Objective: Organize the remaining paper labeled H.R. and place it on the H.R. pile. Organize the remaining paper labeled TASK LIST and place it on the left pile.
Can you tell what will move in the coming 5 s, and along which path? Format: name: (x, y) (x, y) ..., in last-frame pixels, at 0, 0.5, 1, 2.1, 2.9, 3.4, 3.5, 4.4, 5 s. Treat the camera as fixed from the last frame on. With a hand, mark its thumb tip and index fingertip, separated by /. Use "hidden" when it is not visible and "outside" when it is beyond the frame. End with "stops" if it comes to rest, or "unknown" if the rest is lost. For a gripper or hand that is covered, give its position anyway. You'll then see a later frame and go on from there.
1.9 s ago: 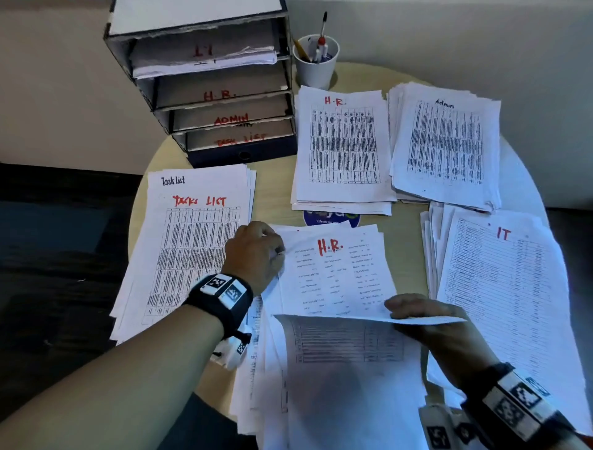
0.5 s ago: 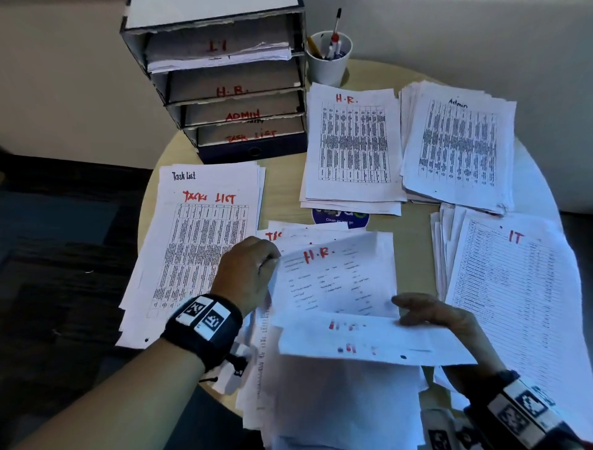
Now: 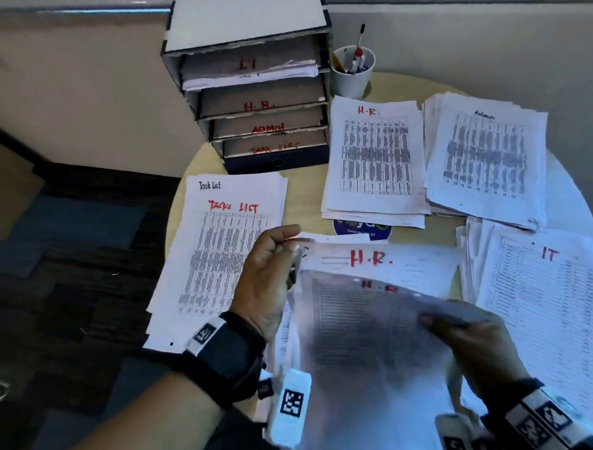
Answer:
bunch of sheets labeled H.R.: (375, 362) (378, 314) (386, 289) (447, 151) (346, 211) (391, 287) (359, 265) (382, 154) (376, 164)
left hand: (302, 247)/(306, 237) (322, 267)/(320, 245) (330, 280)/(335, 271) (341, 199)/(339, 180) (323, 246)/(313, 240) (338, 245)/(336, 256) (326, 229)/(316, 241) (300, 273)/(304, 264) (318, 284)/(309, 254)
right hand: (422, 318)/(425, 318) (412, 309)/(416, 290) (419, 293)/(425, 273) (451, 222)/(459, 215) (425, 277)/(421, 271) (450, 230)/(445, 206) (459, 241)/(499, 199) (421, 195)/(425, 195) (361, 380)/(356, 330)

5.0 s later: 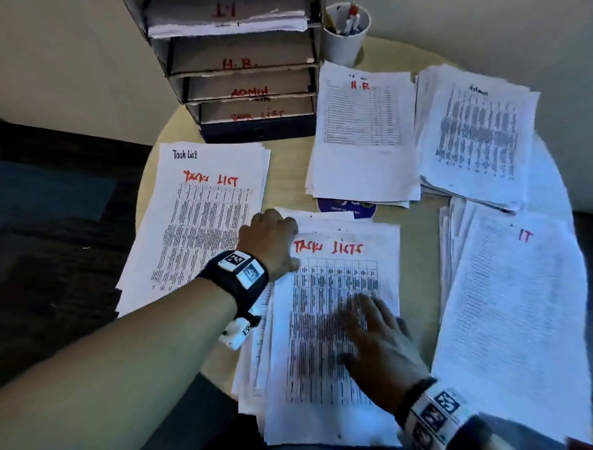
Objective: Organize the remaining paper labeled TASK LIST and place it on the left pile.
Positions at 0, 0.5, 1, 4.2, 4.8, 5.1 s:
bunch of TASK LIST sheets with dark printed table: (334, 332) (355, 368) (356, 338) hidden (360, 318) (354, 329)
left hand: (302, 263)/(293, 231) (299, 282)/(295, 286) (309, 270)/(307, 259) unknown
right hand: (340, 357)/(338, 309) (405, 318)/(418, 329) (420, 297)/(416, 306) unknown

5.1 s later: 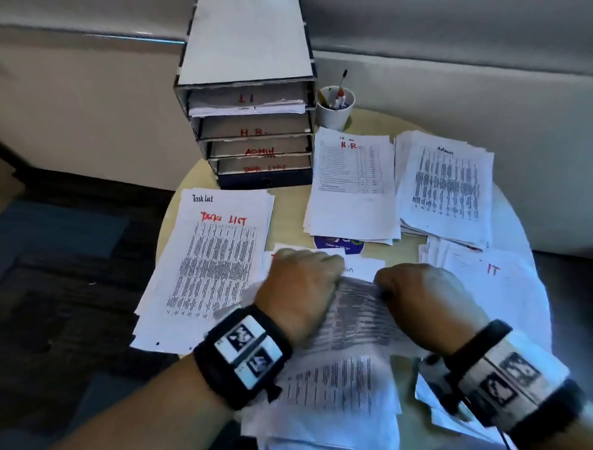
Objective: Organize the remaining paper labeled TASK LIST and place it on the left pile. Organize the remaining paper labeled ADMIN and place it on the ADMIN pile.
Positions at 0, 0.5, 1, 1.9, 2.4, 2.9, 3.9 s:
bunch of TASK LIST sheets with dark printed table: (338, 329) (365, 216) (378, 257) (288, 262) (244, 271) (212, 256) (207, 255)
bunch of sheets labeled Admin: (334, 390) (334, 390) (334, 390) (334, 390) (334, 390) (334, 390) (344, 370)
left hand: (337, 274)/(338, 282) (305, 234)/(314, 233) (309, 263)/(310, 248) (245, 252)/(254, 253) (207, 277)/(204, 276) (180, 258)/(165, 233) (305, 312)/(308, 308)
right hand: (394, 301)/(395, 304) (396, 264)/(410, 280) (385, 266)/(390, 278) (348, 270)/(356, 221) (293, 264)/(291, 254) (321, 375)/(326, 357) (384, 342)/(412, 315)

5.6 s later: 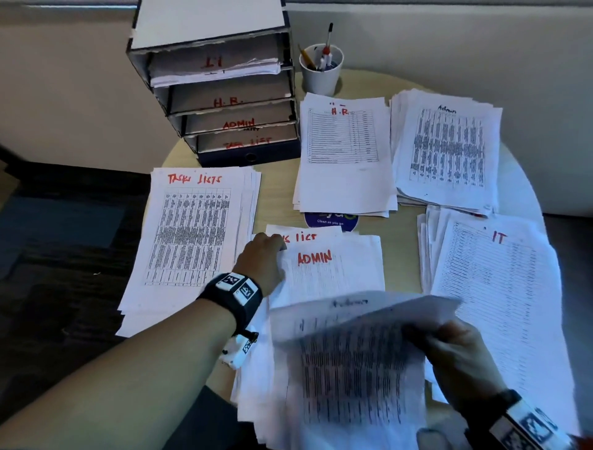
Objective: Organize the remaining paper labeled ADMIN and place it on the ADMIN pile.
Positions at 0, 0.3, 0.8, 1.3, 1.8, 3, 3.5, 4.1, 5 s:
bunch of sheets labeled Admin: (352, 366) (356, 378) (351, 366) (351, 369) (342, 359) (318, 202) (346, 196) (369, 206) (466, 149)
left hand: (284, 272)/(283, 248) (276, 265)/(281, 245) (272, 291)/(288, 280) (277, 271)/(282, 258) (279, 287)/(281, 278) (269, 243)/(254, 238) (284, 227)/(265, 217) (296, 231)/(289, 230) (333, 318)/(319, 261)
right hand: (403, 331)/(402, 316) (404, 357)/(403, 350) (392, 329)/(395, 316) (395, 339)/(396, 330) (381, 336)/(383, 325) (408, 238)/(409, 234) (372, 244)/(380, 222) (442, 214)/(527, 154) (513, 175)/(509, 173)

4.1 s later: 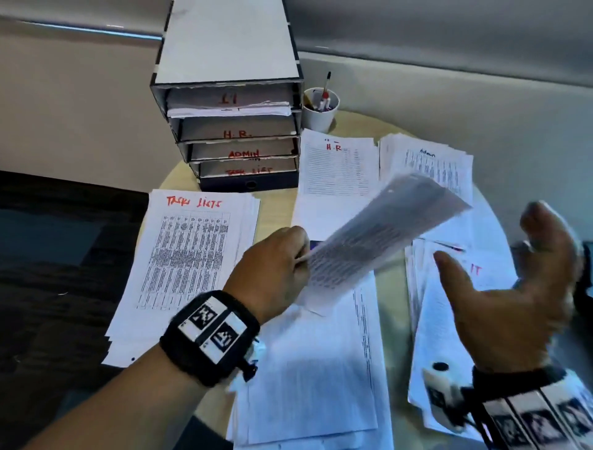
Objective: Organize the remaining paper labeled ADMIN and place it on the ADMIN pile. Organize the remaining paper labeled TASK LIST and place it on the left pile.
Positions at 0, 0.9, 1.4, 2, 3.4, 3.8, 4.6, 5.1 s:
bunch of sheets labeled Admin: (375, 241) (445, 191) (428, 190) stops
bunch of TASK LIST sheets with faint print: (310, 362) (310, 362) (310, 362) (310, 362) (333, 389) (339, 372) (352, 389) (349, 370)
left hand: (306, 261)/(302, 260) (330, 345)/(316, 288) (323, 340)/(312, 287) (287, 281)/(289, 265) (279, 295)/(286, 293) (270, 281)/(273, 285) (270, 263)/(270, 253) (284, 261)/(292, 257)
right hand: (445, 254)/(512, 209) (487, 215)/(484, 214) (372, 315)/(365, 309) (349, 370)/(341, 347) (367, 335)/(370, 304) (396, 336)/(379, 311) (389, 354)/(391, 346) (382, 340)/(382, 322)

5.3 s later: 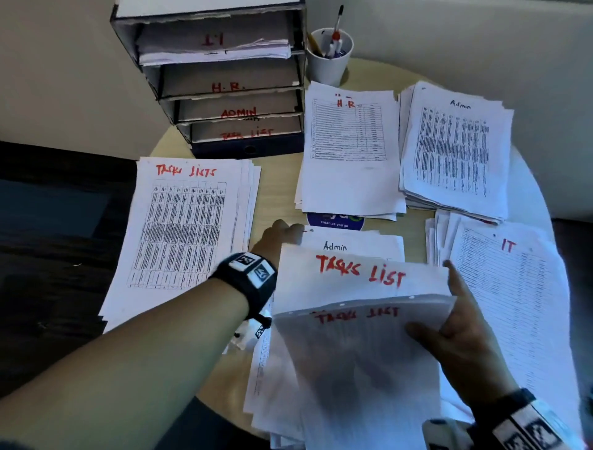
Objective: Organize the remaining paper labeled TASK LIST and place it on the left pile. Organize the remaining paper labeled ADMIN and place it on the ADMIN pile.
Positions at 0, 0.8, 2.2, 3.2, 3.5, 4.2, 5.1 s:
bunch of TASK LIST sheets with faint print: (361, 357) (346, 321) (332, 257) (180, 241) (188, 245) stops
Admin sheets with printed table: (347, 246) (347, 246) (347, 246) (347, 246) (347, 246) (357, 331) (361, 374)
left hand: (303, 249)/(297, 239) (305, 287)/(300, 291) (261, 212)/(245, 174) (169, 290)/(171, 298) (205, 328)/(208, 331) (317, 270)/(314, 264) (301, 267)/(298, 248)
right hand: (407, 328)/(434, 265) (438, 278)/(479, 249) (391, 251)/(389, 246) (344, 373)/(330, 339) (353, 376)/(345, 353) (374, 352)/(374, 311) (410, 349)/(410, 344)

